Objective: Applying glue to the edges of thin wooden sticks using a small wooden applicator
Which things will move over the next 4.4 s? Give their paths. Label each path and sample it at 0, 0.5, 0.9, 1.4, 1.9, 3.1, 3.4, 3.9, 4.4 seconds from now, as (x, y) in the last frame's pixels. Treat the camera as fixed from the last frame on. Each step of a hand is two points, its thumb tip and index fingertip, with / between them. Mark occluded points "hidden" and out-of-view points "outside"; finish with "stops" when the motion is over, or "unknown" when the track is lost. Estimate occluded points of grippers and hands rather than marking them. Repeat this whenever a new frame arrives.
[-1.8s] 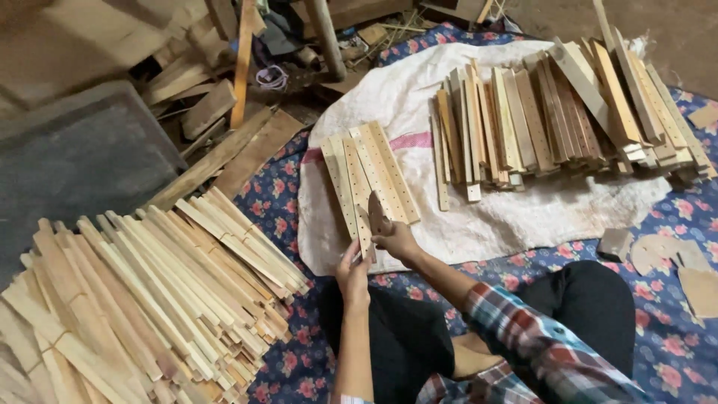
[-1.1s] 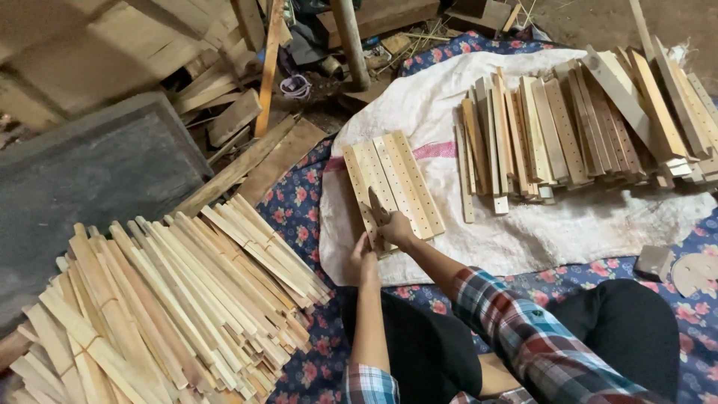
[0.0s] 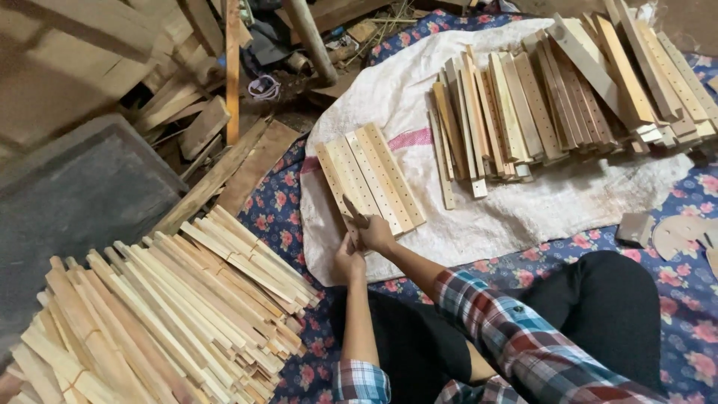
half-round sandpaper piece: (353, 211) (509, 165) (518, 140) (520, 193) (494, 255) (452, 249) (442, 256) (470, 244) (489, 235)
yellowish drilled wooden slat: hidden hidden (490, 115) (511, 154) (454, 263) (453, 246) stops
left hand: (358, 251)/(344, 233) (454, 194)/(456, 185) (497, 141)/(492, 143) (494, 192)/(489, 188) (415, 268)/(422, 266) (393, 233)/(411, 234) (397, 233)/(415, 235) (391, 236)/(408, 237) (395, 235)/(415, 236)
right hand: (359, 231)/(355, 226) (501, 179)/(500, 179) (509, 139)/(508, 151) (518, 200)/(507, 216) (500, 268)/(492, 250) (453, 264)/(447, 250) (437, 267)/(427, 258) (467, 251)/(464, 241) (487, 238)/(484, 230)

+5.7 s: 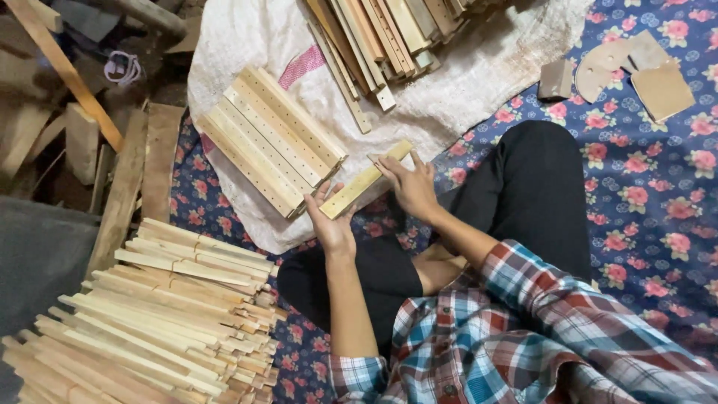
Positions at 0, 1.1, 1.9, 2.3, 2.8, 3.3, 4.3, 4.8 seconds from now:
half-round sandpaper piece: (381, 165) (327, 198) (329, 206) (376, 165) (406, 132) (395, 160) (383, 169) (356, 201)
yellowish drilled wooden slat: (366, 180) (363, 180) (365, 180) (363, 183) (364, 188) (366, 189) (366, 191) (371, 196)
left hand: (301, 195)/(327, 181) (299, 199)/(320, 182) (298, 202)/(318, 189) (294, 205)/(318, 200) (338, 222)/(320, 211) (337, 218)/(321, 215) (339, 229)/(325, 226) (351, 230)/(315, 234)
right hand: (385, 173)/(376, 159) (339, 211)/(334, 203) (337, 217)/(334, 216) (374, 170)/(367, 163) (411, 134)/(411, 134) (393, 165)/(386, 161) (383, 178)/(377, 170) (360, 208)/(354, 201)

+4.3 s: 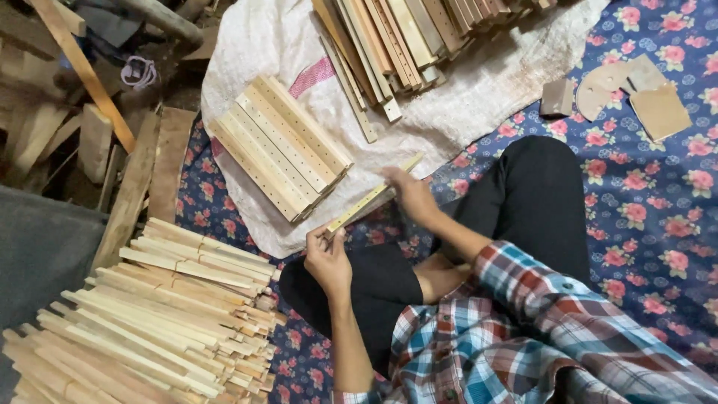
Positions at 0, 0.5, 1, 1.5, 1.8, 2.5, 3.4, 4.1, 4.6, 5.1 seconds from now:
half-round sandpaper piece: (390, 175) (362, 204) (331, 225) (342, 222) (374, 185) (365, 204) (359, 200) (368, 197) (432, 149) (395, 178)
left hand: (344, 232)/(330, 227) (355, 233)/(320, 235) (349, 236)/(323, 235) (358, 232)/(328, 231) (362, 225)/(329, 230) (364, 226)/(331, 229) (363, 224)/(328, 228) (362, 225)/(331, 228) (346, 223)/(326, 216) (355, 220)/(337, 215)
right hand: (390, 184)/(384, 176) (366, 211)/(360, 205) (342, 240)/(332, 229) (347, 230)/(343, 228) (377, 193)/(372, 186) (370, 214)/(363, 208) (361, 210)/(354, 203) (371, 206)/(364, 200) (438, 149)/(435, 149) (392, 183)/(390, 183)

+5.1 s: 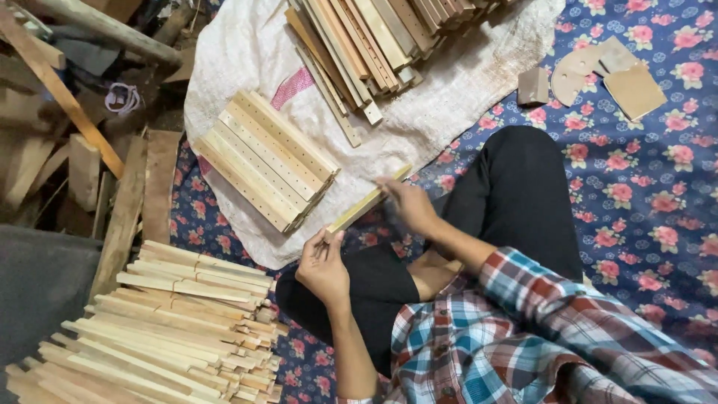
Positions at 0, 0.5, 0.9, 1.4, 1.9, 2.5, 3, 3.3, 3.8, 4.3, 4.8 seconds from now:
half-round sandpaper piece: (381, 184) (366, 194) (332, 221) (350, 212) (356, 201) (313, 225) (410, 165) (329, 223) (333, 230) (354, 217) (368, 206)
left hand: (345, 229)/(326, 225) (345, 229)/(327, 224) (344, 236)/(328, 230) (339, 240)/(321, 235) (338, 234)/(319, 231) (335, 235)/(323, 229) (345, 234)/(324, 225) (348, 239)/(316, 245) (354, 236)/(323, 245) (353, 239)/(320, 249) (354, 245)/(328, 237)
right hand: (379, 189)/(377, 188) (365, 200)/(362, 197) (347, 231)/(337, 223) (361, 221)/(351, 212) (364, 213)/(359, 205) (330, 236)/(319, 228) (415, 168)/(414, 165) (345, 231)/(334, 222) (345, 238)/(339, 238) (360, 223)/(358, 223) (370, 215)/(366, 212)

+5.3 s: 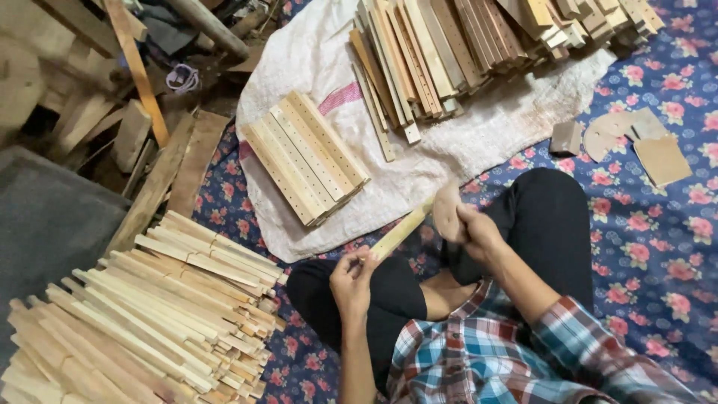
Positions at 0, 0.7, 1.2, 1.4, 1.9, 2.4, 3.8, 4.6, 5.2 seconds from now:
half-round sandpaper piece: (447, 213) (364, 230) (303, 174) (306, 170) (311, 168) (360, 157) (430, 129) (441, 221) (373, 244)
yellowish drilled wooden slat: (402, 230) (350, 202) (286, 158) (285, 155) (280, 153) (289, 172) stops
cream drilled wooden slat: hidden hidden hidden hidden hidden hidden (407, 91) (438, 150) (397, 241)
pinkish-brown drilled wooden slats: (416, 61) (416, 61) (416, 61) (416, 61) (416, 61) (416, 61) (416, 61) (433, 114) (441, 122)
left hand: (377, 256)/(368, 253) (364, 270)/(353, 245) (318, 197)/(298, 189) (318, 193)/(300, 186) (325, 194)/(309, 186) (347, 188)/(338, 175) (420, 128)/(419, 137) (431, 202)/(438, 191) (355, 244)/(368, 231)
right hand: (459, 205)/(454, 209) (377, 220)/(369, 230) (308, 163)/(307, 169) (312, 161)/(311, 165) (315, 158)/(316, 161) (367, 149)/(367, 150) (443, 131)/(440, 134) (456, 217)/(441, 219) (388, 255)/(375, 244)

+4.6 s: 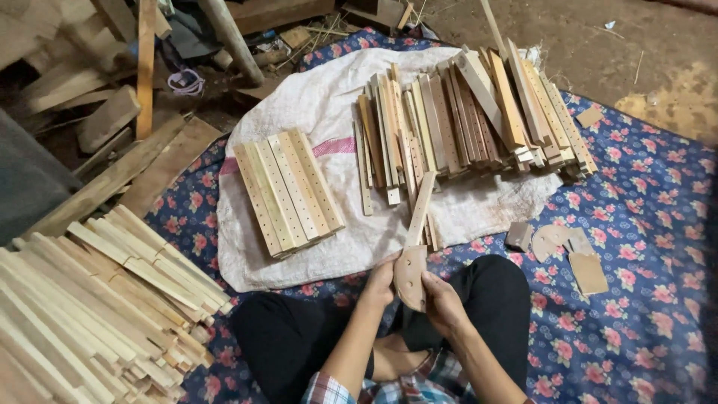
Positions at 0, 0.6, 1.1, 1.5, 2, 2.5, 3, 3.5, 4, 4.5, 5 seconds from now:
half-round sandpaper piece: (411, 276) (352, 278) (333, 278) (333, 282) (337, 276) (365, 274) (399, 264) (414, 258) (412, 264) (409, 260) (397, 258)
cream drilled wooden slat: (418, 215) (372, 281) (370, 278) (369, 280) (371, 275) (370, 275) (371, 278) (373, 278) (377, 278) (374, 280) (367, 282)
left hand: (401, 259)/(410, 251) (334, 273)/(345, 266) (307, 272)/(321, 253) (315, 269)/(329, 252) (307, 267)/(323, 251) (307, 269)/(325, 254) (308, 276)/(326, 261) (313, 276)/(332, 262) (322, 274)/(335, 256) (318, 276)/(331, 257) (312, 281)/(325, 263)
right hand: (426, 275)/(411, 274) (363, 292)/(353, 278) (346, 289)/(337, 280) (339, 298)/(330, 290) (347, 287)/(339, 281) (369, 283)/(361, 273) (402, 270)/(397, 265) (416, 263)/(412, 260) (416, 272)/(412, 268) (412, 266)/(408, 263) (401, 264)/(397, 261)

